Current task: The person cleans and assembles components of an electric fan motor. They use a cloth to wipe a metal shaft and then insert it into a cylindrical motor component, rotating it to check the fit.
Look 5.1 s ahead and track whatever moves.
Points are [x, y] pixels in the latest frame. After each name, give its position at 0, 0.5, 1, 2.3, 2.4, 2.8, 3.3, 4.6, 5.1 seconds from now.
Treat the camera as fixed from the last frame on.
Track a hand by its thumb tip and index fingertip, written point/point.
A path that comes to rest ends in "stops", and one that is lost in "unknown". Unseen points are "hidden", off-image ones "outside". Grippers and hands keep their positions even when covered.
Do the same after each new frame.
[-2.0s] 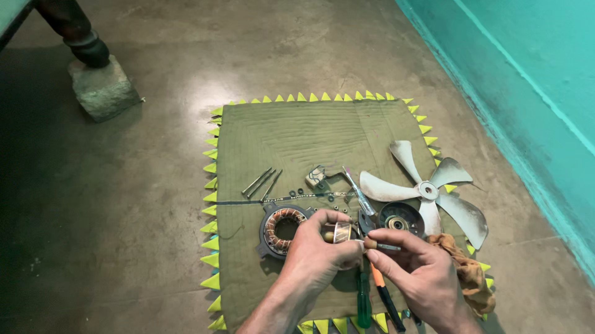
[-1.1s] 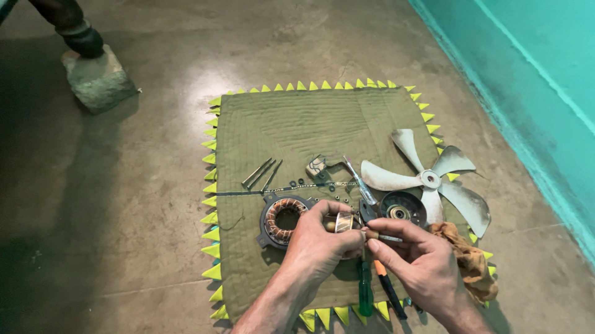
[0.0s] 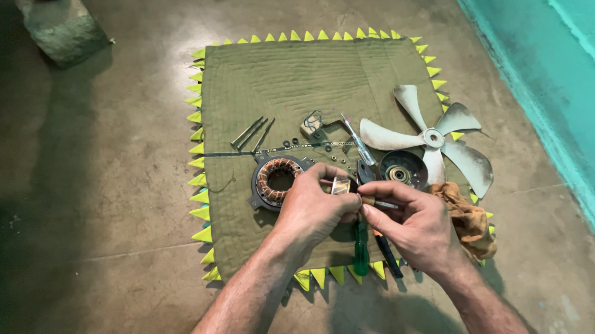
metal motor rotor with shaft: [342, 187] [343, 190] [344, 194] [346, 198] [346, 200] [347, 201] [346, 201] [345, 198] [343, 197]
left hand: [355, 203]/[345, 180] [357, 204]/[344, 185] [360, 213]/[352, 185] [359, 218]/[352, 195] [361, 220]/[350, 198] [361, 220]/[351, 201] [362, 217]/[353, 204] [361, 210]/[354, 197] [362, 208]/[356, 195]

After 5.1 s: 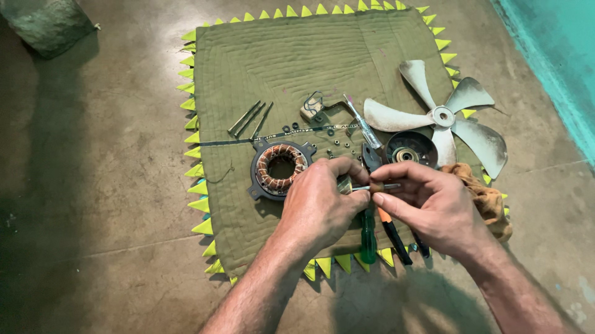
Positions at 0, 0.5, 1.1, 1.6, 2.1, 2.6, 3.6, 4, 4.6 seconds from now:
left hand: [366, 198]/[360, 185] [367, 196]/[361, 184] [371, 195]/[362, 184] [371, 194]/[364, 182] [369, 194]/[365, 182] [369, 193]/[367, 183] [374, 200]/[367, 182] stops
right hand: [381, 200]/[375, 178] [388, 198]/[384, 175] [392, 195]/[385, 179] [394, 194]/[387, 178] [395, 194]/[390, 179] [396, 194]/[389, 179] [395, 197]/[388, 178] [395, 197]/[388, 180] [395, 200]/[387, 184]

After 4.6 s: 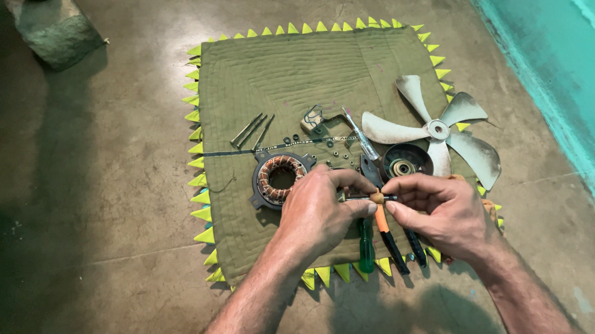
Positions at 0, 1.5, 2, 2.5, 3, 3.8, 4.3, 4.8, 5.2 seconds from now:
right hand: [393, 209]/[385, 192] [395, 209]/[387, 186] [390, 206]/[383, 193] [391, 207]/[382, 191] [390, 206]/[384, 192] [390, 209]/[382, 194] [393, 207]/[384, 192] [393, 206]/[385, 190] [400, 198]/[391, 184]

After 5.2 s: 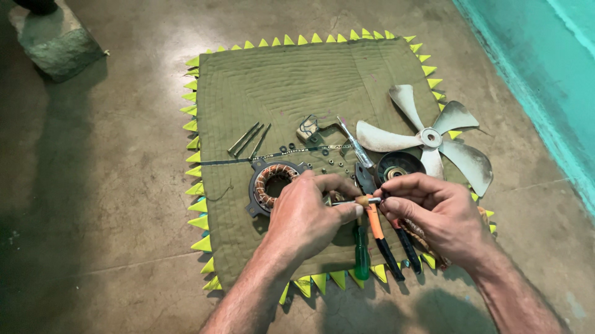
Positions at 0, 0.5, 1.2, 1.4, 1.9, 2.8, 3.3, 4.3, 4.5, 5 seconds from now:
metal motor rotor with shaft: [334, 201] [336, 215] [339, 233] hidden hidden hidden hidden [339, 238] stops
small brown spacer sleeve: [362, 200] [361, 218] hidden hidden hidden hidden hidden hidden hidden hidden
small black washer: [385, 197] [389, 192] [383, 198] [379, 201] [375, 202] [369, 199] [366, 191] [368, 192] [369, 192] [373, 198]
orange-brown cleaning cloth: [483, 216] [483, 216] [483, 216] [483, 216] [483, 216] [483, 216] [483, 216] [437, 216] [421, 207] [389, 235]
left hand: [357, 215]/[354, 202] [356, 230]/[354, 211] [333, 241]/[344, 224] [338, 244]/[342, 222] [329, 239]/[335, 225] [364, 199]/[362, 192] [363, 197]/[364, 188] [360, 193]/[367, 184] [362, 195]/[370, 185] [370, 197]/[369, 190]
right hand: [392, 204]/[384, 190] [396, 196]/[387, 186] [387, 206]/[382, 193] [383, 210]/[378, 196] [380, 210]/[375, 197] [378, 209]/[379, 183] [422, 200]/[425, 181] [441, 193]/[438, 192] [420, 188]/[410, 181] [387, 206]/[382, 181]

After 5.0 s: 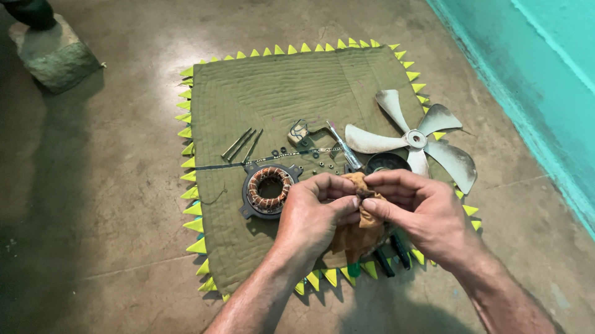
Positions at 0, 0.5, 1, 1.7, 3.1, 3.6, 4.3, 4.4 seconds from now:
orange-brown cleaning cloth: [362, 223] [369, 237] [368, 248] [367, 289] [377, 208] [377, 206] [383, 211] [383, 213]
left hand: [356, 197]/[356, 190] [361, 202]/[362, 193] [363, 210]/[362, 193] [367, 217]/[364, 198] [365, 207]/[361, 196] [368, 209]/[368, 195] [374, 208]/[374, 197] [375, 211]/[375, 195]
right hand: [373, 205]/[368, 182] [378, 203]/[372, 184] [381, 213]/[377, 189] [386, 204]/[378, 192] [386, 215]/[375, 195] [395, 214]/[382, 198] [405, 207]/[390, 190] [400, 206]/[389, 191]

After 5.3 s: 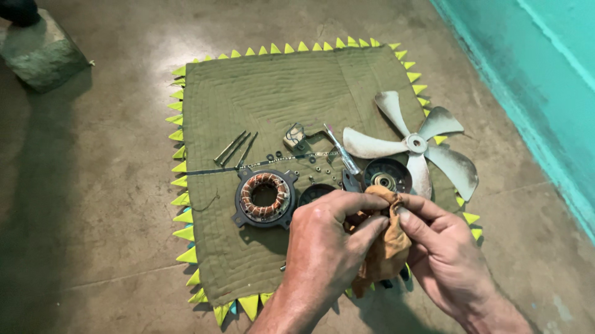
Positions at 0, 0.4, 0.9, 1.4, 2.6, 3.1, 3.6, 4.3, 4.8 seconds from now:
left hand: [382, 222]/[378, 201] [381, 221]/[381, 200] [379, 219]/[381, 195] [382, 226]/[385, 210] [384, 219]/[386, 202] [378, 217]/[380, 200] [380, 217]/[378, 203] [380, 223]/[378, 216] [383, 222]/[378, 214]
right hand: [407, 213]/[387, 199] [418, 203]/[399, 194] [408, 213]/[399, 200] [407, 216]/[398, 205] [409, 212]/[405, 204] [408, 211]/[403, 199] [406, 212]/[399, 196] [402, 217]/[398, 201] [409, 213]/[400, 199]

